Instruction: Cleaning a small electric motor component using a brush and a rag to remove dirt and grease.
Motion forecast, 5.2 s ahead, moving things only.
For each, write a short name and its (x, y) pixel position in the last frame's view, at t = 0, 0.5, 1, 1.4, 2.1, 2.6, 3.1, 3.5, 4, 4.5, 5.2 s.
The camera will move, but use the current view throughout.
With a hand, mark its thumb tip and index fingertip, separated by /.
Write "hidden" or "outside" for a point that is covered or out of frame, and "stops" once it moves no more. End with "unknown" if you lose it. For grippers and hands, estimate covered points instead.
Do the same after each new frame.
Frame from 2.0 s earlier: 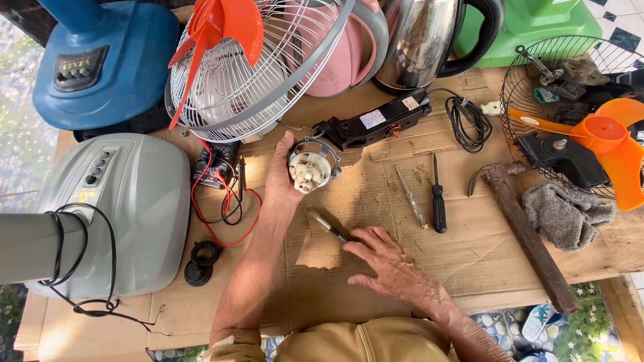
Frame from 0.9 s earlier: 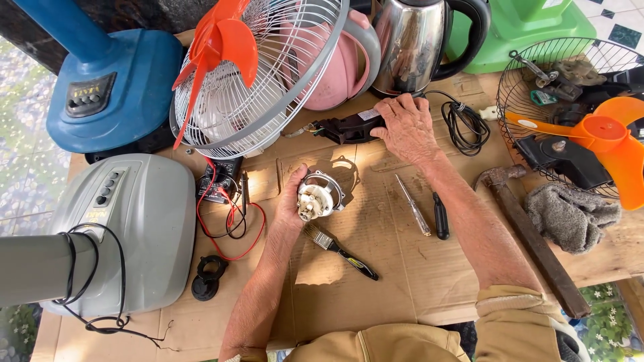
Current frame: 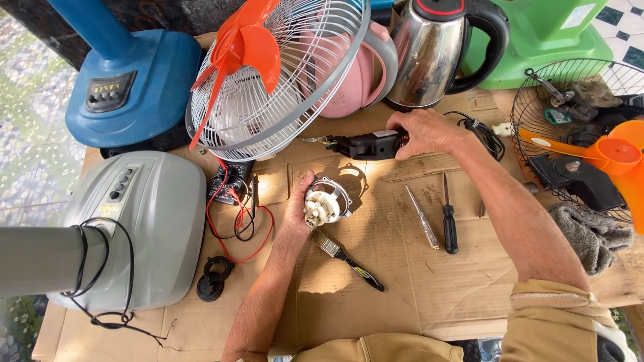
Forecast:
small motor with white plastic gearbox: (325, 203) (326, 204) (327, 200) (326, 200) (327, 203) (324, 204) (325, 204) (317, 203) (308, 213) (296, 223) (292, 223)
black plastic fan neck with stickers: (377, 144) (388, 129) stops
clear-handled tester screwdriver: (423, 217) (423, 217) (423, 217) (426, 207) (507, 237) (507, 246) (502, 232) stops
black-handled screwdriver: (449, 216) (449, 216) (449, 216) (450, 202) (520, 244) (523, 251) (517, 240) (522, 247) stops
gray rag: (594, 235) (594, 235) (594, 235) (594, 235) (594, 235) (594, 235) (594, 235) (583, 224) (424, 156) (368, 161) (320, 185)
left hand: (314, 168)/(326, 180) (315, 167)/(328, 178) (314, 165)/(326, 180) (312, 163)/(325, 179) (310, 168)/(322, 186) (308, 172)/(317, 186) (308, 173)/(312, 190) (302, 172)/(318, 180) (287, 182)/(310, 183) (273, 195)/(298, 192) (268, 194)/(294, 190)
right hand: (399, 160)/(391, 132) (391, 109)/(396, 104) (411, 159)/(424, 145) (428, 221)/(439, 215) (508, 254)/(514, 244) (499, 258)/(538, 243) (498, 240)/(521, 226) (557, 238)/(584, 220) (436, 178)/(427, 154) (380, 182)/(371, 182) (330, 192)/(321, 178)

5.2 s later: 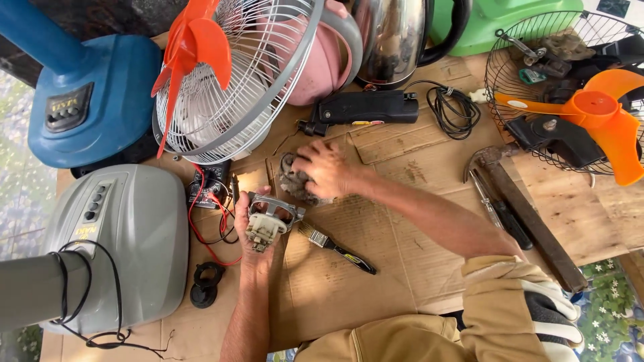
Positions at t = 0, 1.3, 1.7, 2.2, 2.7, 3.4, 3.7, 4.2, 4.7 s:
small motor with white plastic gearbox: (271, 220) (273, 218) (273, 219) (271, 219) (271, 218) (270, 218) (272, 217) (291, 207) (343, 200)
small paintbrush with black handle: (337, 247) (337, 247) (337, 247) (337, 247) (337, 247) (345, 200) (351, 182) (370, 164) (381, 154)
gray rag: (297, 178) (424, 224) (499, 318) (641, 224) (553, 192) stops
left hand: (241, 195)/(269, 187) (242, 195)/(268, 189) (246, 192)/(269, 194) (242, 194)/(261, 193) (242, 194)/(258, 195) (238, 192)/(260, 188) (243, 191)/(261, 194) (255, 180)/(290, 184) (311, 179)/(342, 168)
right hand: (310, 183)/(298, 170) (440, 226)/(432, 224) (525, 311)/(502, 313) outside (496, 227)/(473, 193) (356, 213)/(359, 206) (367, 182)/(355, 175) (381, 168)/(378, 159) (395, 157)/(391, 150)

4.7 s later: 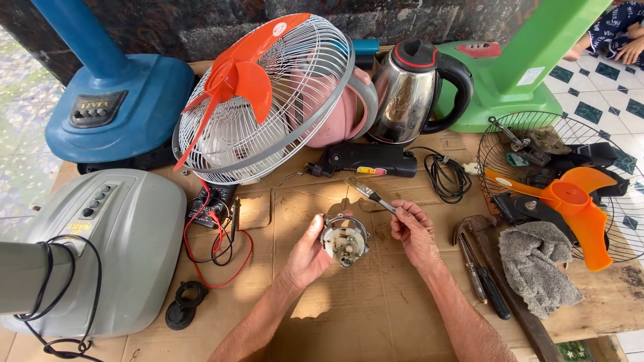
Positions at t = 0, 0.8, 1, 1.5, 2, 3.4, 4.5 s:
small motor with white plastic gearbox: (345, 240) (353, 239) (355, 239) (351, 238) (345, 218) (354, 200) (340, 193)
small paintbrush with black handle: (384, 204) (391, 200) (393, 202) (390, 208) (396, 207) (409, 218) (378, 239)
left hand: (320, 215)/(349, 210) (325, 217)/(358, 218) (325, 218)/(357, 216) (318, 216)/(355, 217) (315, 199)/(352, 203) (344, 196)/(339, 180) (328, 192)/(326, 184)
right hand: (397, 209)/(393, 202) (400, 209)/(400, 199) (400, 209)/(401, 200) (411, 203)/(401, 200) (414, 202)/(405, 201) (414, 230)/(416, 229) (374, 249)/(383, 252)

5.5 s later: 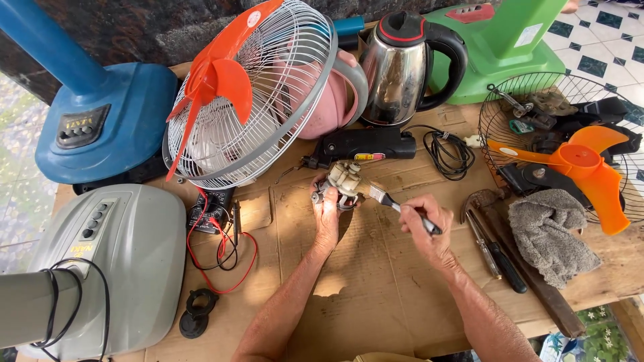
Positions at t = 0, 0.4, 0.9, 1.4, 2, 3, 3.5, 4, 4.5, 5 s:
small motor with white plastic gearbox: (340, 184) (340, 189) (340, 187) (342, 188) (343, 189) (343, 194) (348, 192) (352, 193) (349, 192) (346, 190)
small paintbrush with black handle: (399, 208) (404, 214) (405, 211) (425, 200) (420, 200) (419, 196) (418, 195) (423, 201) (410, 200) (416, 214)
left hand: (333, 185)/(324, 174) (335, 186)/(324, 173) (337, 189)/(324, 172) (338, 190)/(326, 173) (343, 191)/(328, 174) (347, 195)/(337, 176) (347, 198)/(335, 179) (352, 199)/(337, 179) (350, 198)/(337, 179) (345, 195)/(334, 179)
right hand: (404, 208)/(404, 211) (406, 216)/(407, 215) (411, 210)/(411, 213) (443, 196)/(437, 197) (436, 196)/(431, 198) (436, 193)/(430, 190) (425, 198)/(423, 189) (430, 203)/(425, 198) (413, 207)/(412, 200) (421, 215)/(419, 213)

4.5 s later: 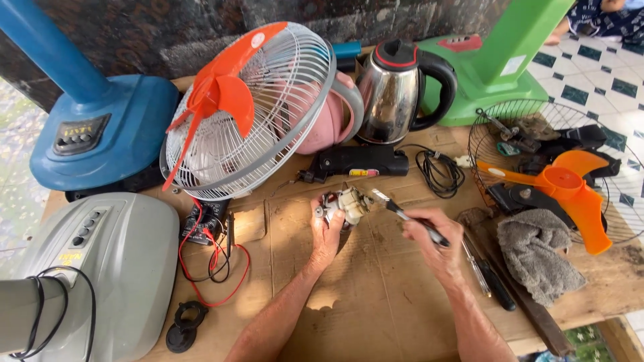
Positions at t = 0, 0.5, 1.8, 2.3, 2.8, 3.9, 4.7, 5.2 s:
small paintbrush with black handle: (404, 215) (409, 229) (403, 229) (406, 229) (410, 221) (417, 203) (410, 223) (409, 244)
left hand: (345, 211)/(333, 193) (340, 208)/(329, 192) (335, 206)/(326, 192) (335, 207)/(327, 192) (333, 206)/(326, 192) (336, 217)/(332, 194) (334, 216)/(329, 192) (330, 212)/(325, 191)
right hand: (406, 222)/(406, 215) (413, 230)/(412, 228) (406, 233)/(404, 229) (407, 233)/(405, 228) (414, 224)/(411, 219) (419, 198)/(417, 198) (416, 219)/(413, 217) (416, 239)/(412, 238)

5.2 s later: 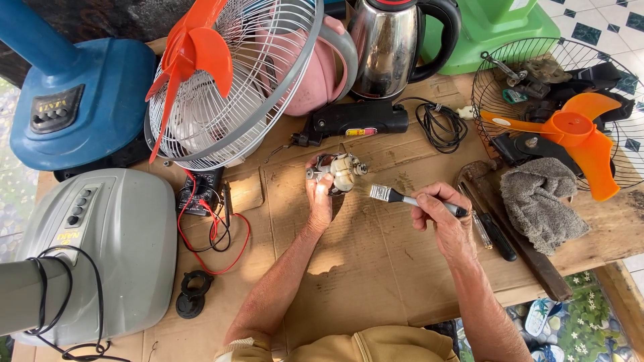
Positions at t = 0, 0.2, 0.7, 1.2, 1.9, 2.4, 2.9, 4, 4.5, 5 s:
small motor with white plastic gearbox: (338, 172) (338, 173) (339, 174) (339, 175) (338, 173) (337, 169) (339, 166) (341, 118) (355, 125) (363, 129)
small paintbrush with black handle: (412, 201) (412, 193) (413, 194) (413, 174) (386, 148) (404, 111) (418, 94) (452, 83) (417, 96) (422, 86)
left hand: (329, 174)/(322, 153) (331, 174)/(323, 152) (332, 174)/(324, 153) (336, 176)/(328, 152) (336, 174)/(327, 153) (330, 174)/(322, 156) (332, 168)/(325, 153) (303, 99)/(338, 85) (327, 108)/(343, 90) (342, 113)/(356, 94)
right hand: (419, 195)/(414, 195) (420, 187)/(416, 188) (421, 187)/(416, 189) (414, 174)/(414, 173) (382, 128)/(378, 131) (403, 116)/(408, 101) (429, 86)/(426, 83) (483, 66)/(469, 65) (419, 84)/(413, 86) (440, 68)/(428, 74)

